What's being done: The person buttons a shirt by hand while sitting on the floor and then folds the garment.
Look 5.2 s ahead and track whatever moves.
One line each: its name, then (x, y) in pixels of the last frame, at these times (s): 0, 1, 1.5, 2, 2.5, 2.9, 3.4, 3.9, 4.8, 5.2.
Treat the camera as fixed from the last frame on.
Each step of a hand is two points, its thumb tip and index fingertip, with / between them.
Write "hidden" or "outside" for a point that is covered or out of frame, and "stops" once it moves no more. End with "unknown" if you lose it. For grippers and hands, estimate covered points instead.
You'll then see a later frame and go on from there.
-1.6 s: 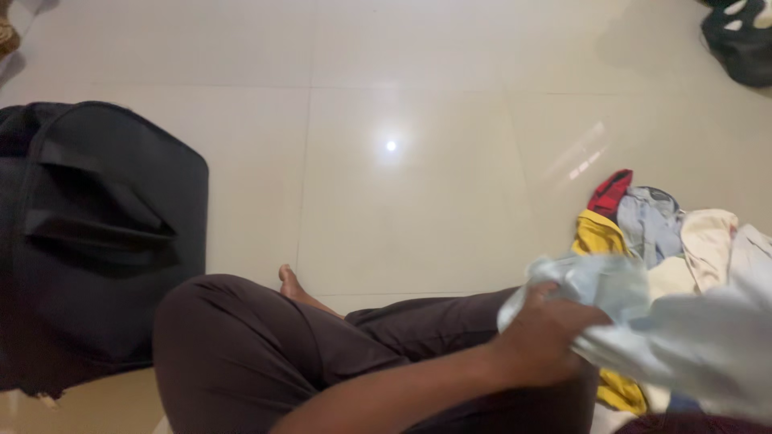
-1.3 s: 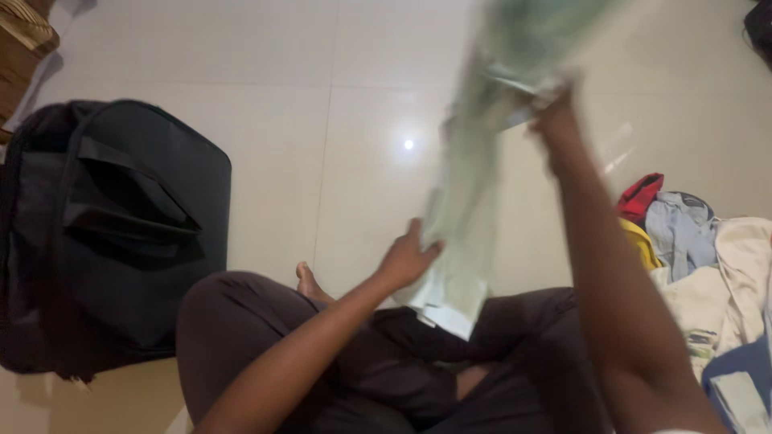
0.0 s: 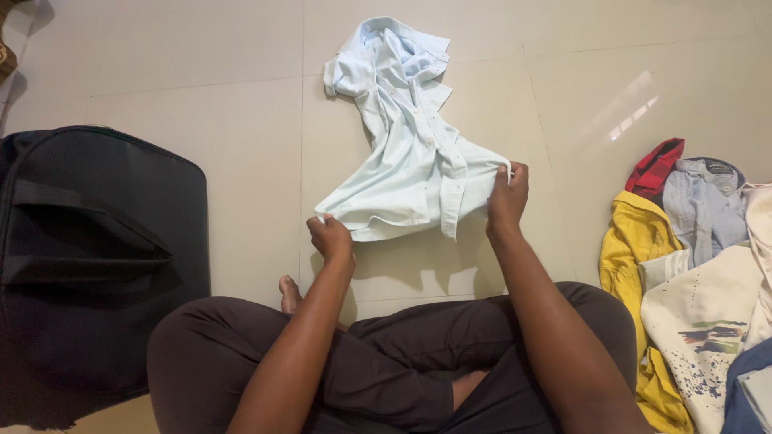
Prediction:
pale mint short-sleeved shirt: (404, 151) (400, 158) (401, 156) (389, 180) (384, 185) (383, 180) (384, 185) (394, 179) (392, 190) (394, 186)
left hand: (325, 214)/(323, 217) (353, 232)/(351, 227) (367, 233)/(374, 198) (364, 261)/(355, 231) (374, 218)/(358, 185) (355, 192)/(327, 169) (353, 194)/(331, 174) (359, 183)/(338, 165) (360, 197)/(338, 174) (346, 153)/(332, 133)
right hand: (503, 166)/(502, 165) (458, 212)/(466, 203) (438, 224)/(436, 213) (444, 249)/(451, 212) (445, 175)/(448, 156) (444, 159)/(443, 143) (447, 149)/(453, 136) (479, 132)/(483, 124) (430, 219)/(430, 197) (405, 270)/(405, 242)

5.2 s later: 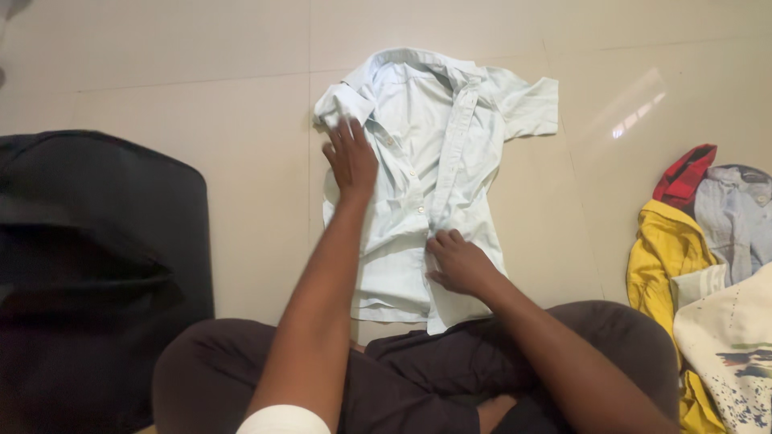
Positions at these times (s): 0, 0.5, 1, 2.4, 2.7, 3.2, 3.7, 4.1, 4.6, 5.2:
pale mint short-sleeved shirt: (420, 183) (415, 183) (429, 178) (406, 181) (411, 177) (411, 174) (410, 169) stops
left hand: (366, 143)/(352, 121) (306, 131)/(292, 121) (390, 73)/(402, 46) (346, 254)/(326, 251) (330, 268)/(311, 247) (435, 303)/(432, 278) (418, 282)/(420, 279) (424, 310)/(416, 298) (427, 315)/(408, 291) (426, 271)/(420, 267)
right hand: (430, 276)/(430, 245) (427, 269)/(435, 251) (428, 270)/(430, 241) (472, 247)/(476, 240) (510, 250)/(528, 231) (434, 270)/(447, 261) (441, 259)/(451, 260) (440, 264)/(450, 262) (438, 288)/(445, 284) (433, 264)/(439, 258)

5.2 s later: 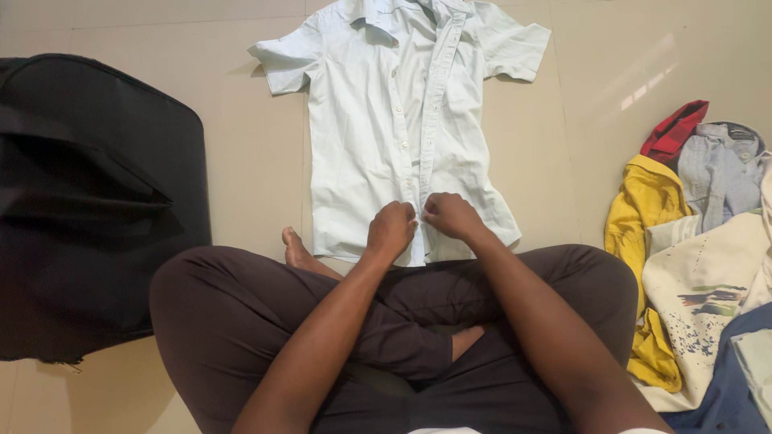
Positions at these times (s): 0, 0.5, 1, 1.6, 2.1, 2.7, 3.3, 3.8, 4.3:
left hand: (416, 221)/(410, 218) (416, 221)/(412, 217) (408, 212)/(406, 212) (403, 220)/(400, 220) (412, 217)/(404, 216) (399, 217)/(397, 215) (410, 216)/(409, 213) stops
right hand: (424, 218)/(430, 213) (430, 219)/(429, 214) (430, 215)/(421, 214) (447, 219)/(443, 220) (410, 219)/(418, 226) (431, 229)/(432, 222) (421, 215)/(422, 204) stops

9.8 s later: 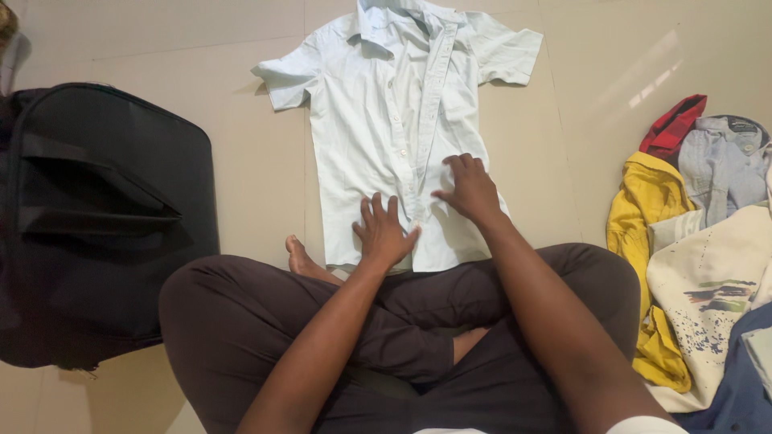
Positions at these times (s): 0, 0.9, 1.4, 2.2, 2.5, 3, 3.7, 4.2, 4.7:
left hand: (418, 232)/(392, 197) (405, 239)/(360, 177) (420, 219)/(404, 192) (416, 202)/(412, 198) (418, 201)/(414, 199) (419, 199)/(402, 190) (416, 199)/(415, 195) stops
right hand: (435, 196)/(447, 162) (438, 194)/(460, 153) (434, 191)/(444, 184) (430, 198)/(427, 194) (429, 199)/(424, 193) (421, 200)/(422, 197) (426, 197)/(432, 184) stops

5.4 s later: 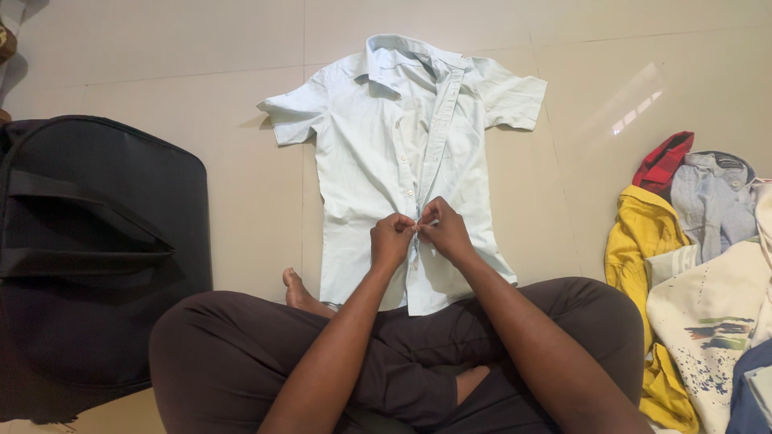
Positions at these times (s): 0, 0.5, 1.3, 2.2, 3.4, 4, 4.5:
left hand: (415, 227)/(411, 225) (413, 223)/(410, 226) (406, 223)/(406, 223) (409, 225)/(408, 225) (412, 227)/(410, 223) (413, 229)/(408, 222) (423, 271)/(380, 226)
right hand: (420, 227)/(427, 217) (417, 227)/(425, 219) (413, 231)/(419, 223) (415, 230)/(419, 227) (418, 232)/(419, 226) (428, 224)/(430, 214) (446, 257)/(479, 194)

